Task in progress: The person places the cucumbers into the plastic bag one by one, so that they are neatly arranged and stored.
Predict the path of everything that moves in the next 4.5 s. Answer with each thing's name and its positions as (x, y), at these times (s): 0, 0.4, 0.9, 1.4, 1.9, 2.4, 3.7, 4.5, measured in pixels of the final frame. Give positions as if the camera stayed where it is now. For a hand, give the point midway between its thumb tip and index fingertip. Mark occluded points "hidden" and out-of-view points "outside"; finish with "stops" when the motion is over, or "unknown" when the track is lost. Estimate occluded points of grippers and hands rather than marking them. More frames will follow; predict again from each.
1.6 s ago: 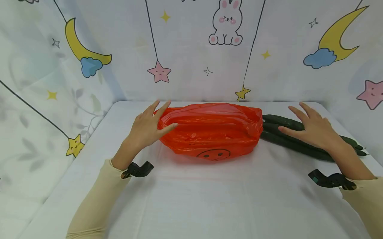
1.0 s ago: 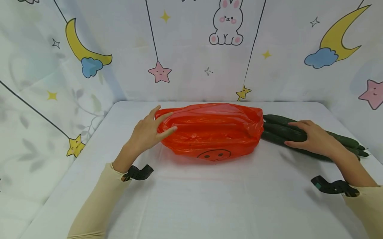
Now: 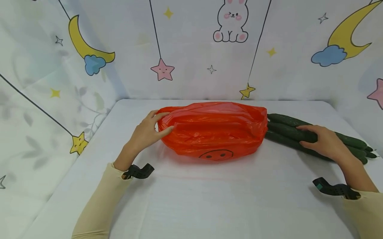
dark green cucumber: (301, 135) (302, 135) (302, 135) (302, 135) (303, 133) (301, 129) (291, 111) (274, 108)
right hand: (301, 136) (302, 136) (303, 137) (303, 138) (304, 134) (301, 130) (294, 113) (277, 110)

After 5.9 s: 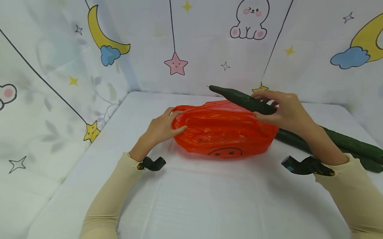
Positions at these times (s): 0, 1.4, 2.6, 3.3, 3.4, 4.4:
dark green cucumber: (252, 104) (218, 104) (216, 118) (221, 123) (221, 123) (218, 133)
right hand: (255, 106) (222, 105) (220, 119) (225, 125) (224, 125) (219, 133)

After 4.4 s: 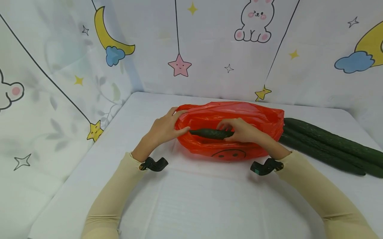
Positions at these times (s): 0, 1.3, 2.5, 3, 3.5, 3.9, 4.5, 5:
right hand: (222, 135) (226, 140) (231, 135) (237, 134) (247, 130) (259, 126) (275, 127) (289, 126)

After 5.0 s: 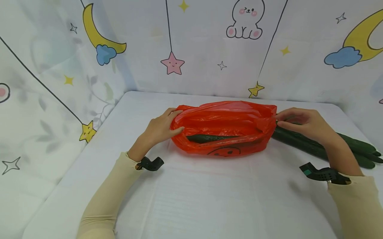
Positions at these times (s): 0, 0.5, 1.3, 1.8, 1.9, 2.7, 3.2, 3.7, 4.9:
right hand: (281, 121) (289, 121) (302, 121) (307, 123) (308, 124) (312, 128) (312, 128) (312, 127) (312, 120)

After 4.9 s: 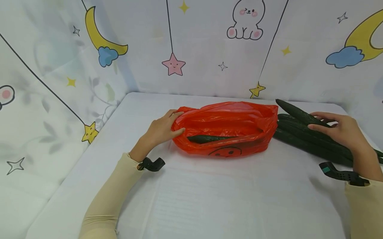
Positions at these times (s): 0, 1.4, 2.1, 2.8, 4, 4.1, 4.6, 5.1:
dark green cucumber: (312, 121) (296, 114) (275, 111) (257, 108) (212, 116) (210, 118) (206, 126) (211, 127)
right hand: (313, 120) (297, 113) (278, 112) (260, 109) (216, 119) (214, 121) (209, 128) (213, 129)

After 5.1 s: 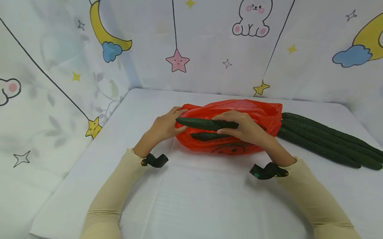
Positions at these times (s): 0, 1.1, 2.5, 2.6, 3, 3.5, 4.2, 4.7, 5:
dark green cucumber: (215, 125) (221, 126) (222, 130) stops
right hand: (217, 127) (221, 127) (222, 130) (222, 130) (224, 131) (229, 133) (240, 129) (255, 131) (266, 132)

